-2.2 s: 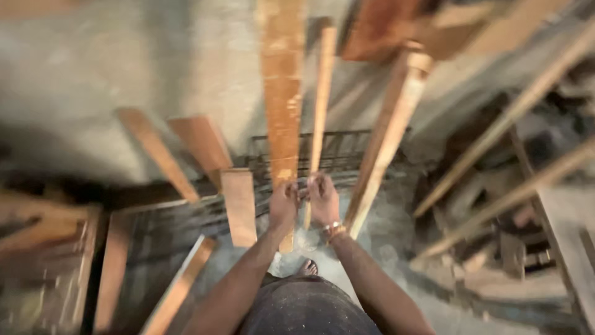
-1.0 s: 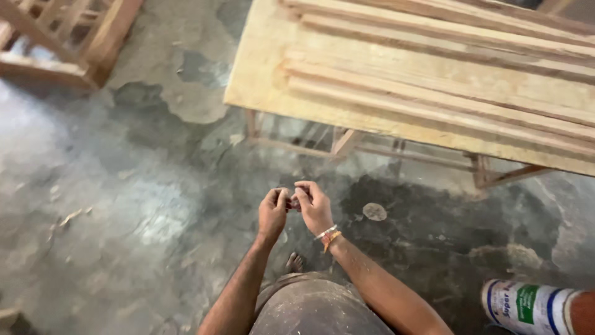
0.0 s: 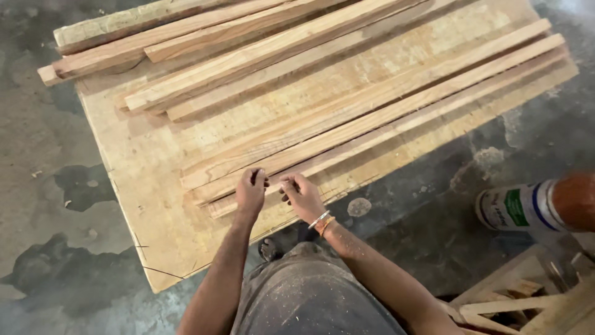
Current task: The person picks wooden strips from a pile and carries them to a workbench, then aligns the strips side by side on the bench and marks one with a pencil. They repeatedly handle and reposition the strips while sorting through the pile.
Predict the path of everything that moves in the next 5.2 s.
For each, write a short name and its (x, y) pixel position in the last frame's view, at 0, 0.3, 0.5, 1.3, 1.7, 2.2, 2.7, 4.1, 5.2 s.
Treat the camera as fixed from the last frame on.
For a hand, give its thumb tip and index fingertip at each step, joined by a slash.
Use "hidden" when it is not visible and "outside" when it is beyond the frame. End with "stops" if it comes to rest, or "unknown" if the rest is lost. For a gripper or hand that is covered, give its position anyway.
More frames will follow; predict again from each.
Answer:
bundle of long wooden strips: (284, 45) (284, 45) (284, 45) (284, 45) (284, 45) (284, 45) (245, 48) (238, 30) (239, 58)
left hand: (262, 169)/(264, 170) (246, 141)/(247, 141) (243, 142)/(244, 143) (187, 197)/(190, 197) (170, 200)/(176, 199) (133, 154)/(140, 154) (149, 115)/(151, 103) (142, 65)/(161, 71) (168, 68)/(167, 48)
right hand: (284, 184)/(282, 181) (280, 159)/(277, 158) (265, 155)/(262, 155) (196, 200)/(197, 195) (185, 218)/(188, 215) (127, 177)/(134, 174) (148, 150)/(156, 151) (131, 98)/(152, 116) (149, 95)/(149, 98)

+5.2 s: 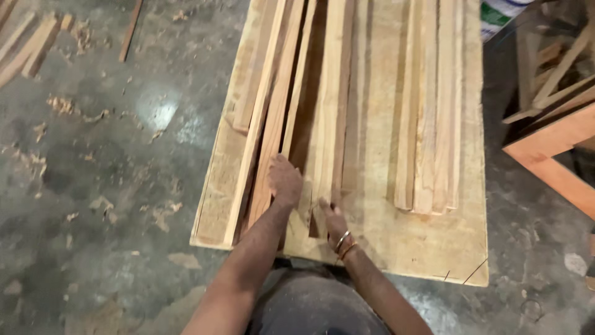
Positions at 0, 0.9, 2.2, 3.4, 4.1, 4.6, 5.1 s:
bundle of long wooden strips: (327, 102) (315, 103) (311, 85) (313, 105) (312, 103) (311, 109) (309, 113)
pair of wooden strips with dark patch: (354, 93) (354, 93) (354, 93) (354, 93) (340, 95) (330, 110) (349, 102)
left hand: (296, 165)/(276, 154) (295, 144)/(301, 137) (291, 171)/(286, 157) (301, 220)/(290, 220) (317, 225)/(291, 206) (307, 227)/(285, 206) (316, 228)/(280, 200)
right hand: (320, 194)/(312, 199) (314, 194)/(312, 198) (315, 195)/(308, 198) (308, 209)/(314, 206) (319, 197)/(335, 195) (309, 236)/(312, 236) (336, 182)/(358, 173)

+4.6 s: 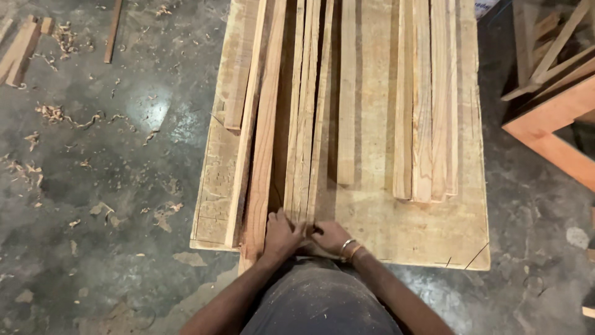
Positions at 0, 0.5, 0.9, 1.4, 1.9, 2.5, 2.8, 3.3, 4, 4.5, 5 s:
bundle of long wooden strips: (303, 102) (302, 107) (303, 110) (302, 114) (325, 140) (349, 207) (349, 216) (341, 152) (326, 186) (322, 248) outside
pair of wooden strips with dark patch: (323, 102) (342, 96) (325, 113) (322, 119) (341, 150) (368, 218) (368, 223) (360, 163) (358, 187) stops
left hand: (307, 223)/(284, 203) (315, 223)/(277, 197) (308, 213)/(279, 195) (308, 231)/(282, 208) (312, 253)/(316, 241) (334, 293)/(335, 289) (333, 258)/(333, 253) (324, 152)/(339, 139) (311, 180)/(342, 173) (305, 224)/(340, 213) outside
right hand: (309, 232)/(312, 231) (333, 175)/(355, 166) (315, 224)/(330, 200) (279, 196)/(331, 187) (313, 226)/(358, 210) outside (331, 297)/(367, 283) (322, 180)/(358, 158) (319, 235)/(343, 225) (307, 295)/(336, 283) outside

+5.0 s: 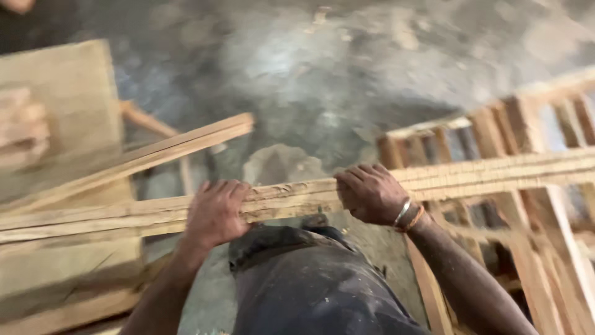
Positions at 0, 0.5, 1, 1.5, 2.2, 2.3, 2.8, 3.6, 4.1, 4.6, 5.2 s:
bundle of long wooden strips: (297, 199) (468, 189) outside outside outside outside outside outside outside outside outside
left hand: (254, 217)/(245, 186) (418, 167)/(438, 145) (572, 193)/outside outside outside outside outside outside outside outside (458, 308)/(454, 315)
right hand: (353, 200)/(339, 176) (509, 228)/(522, 201) (588, 288)/outside outside outside outside outside outside outside outside outside

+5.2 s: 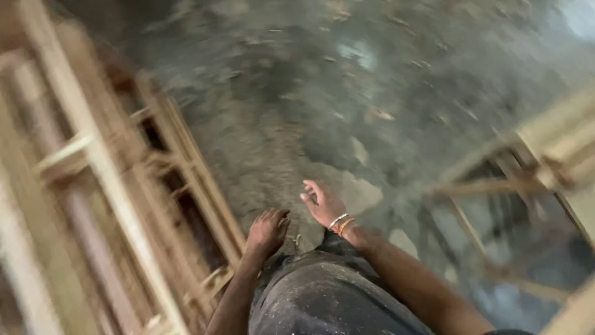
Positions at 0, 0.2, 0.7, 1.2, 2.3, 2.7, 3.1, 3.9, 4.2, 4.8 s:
pair of wooden strips with dark patch: hidden outside outside outside outside (591, 225) (502, 191) (348, 145) (303, 171) (198, 260)
left hand: (287, 221)/(286, 212) (347, 211)/(349, 203) (456, 191)/(457, 188) (538, 173)/(539, 174) (583, 209)/(578, 207) outside/(580, 201) (522, 170)/(518, 183) (332, 144)/(342, 132) (271, 188)/(281, 166) (174, 312)/(176, 304)
right hand: (301, 195)/(305, 181) (369, 193)/(373, 182) (509, 186)/(515, 182) outside outside (569, 262)/(585, 263) (520, 252)/(513, 242) (411, 165)/(403, 149) (362, 171)/(345, 149) (229, 216)/(201, 211)

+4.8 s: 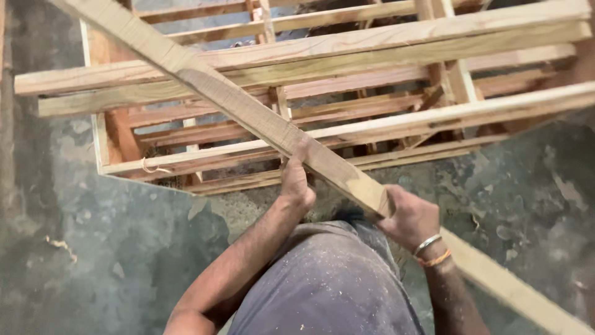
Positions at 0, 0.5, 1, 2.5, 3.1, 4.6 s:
pair of wooden strips with dark patch: (335, 169) (347, 82) (328, 70) (335, 64) (341, 65) (338, 81)
left hand: (302, 142)/(303, 139) (304, 74)/(305, 87) (309, 58)/(307, 73) (296, 99)/(292, 42) (293, 99)/(289, 50) (298, 107)/(293, 81)
right hand: (367, 214)/(382, 189) (387, 93)/(392, 69) (388, 86)/(388, 59) (384, 81)/(379, 38) (377, 72)/(382, 45) (410, 87)/(399, 61)

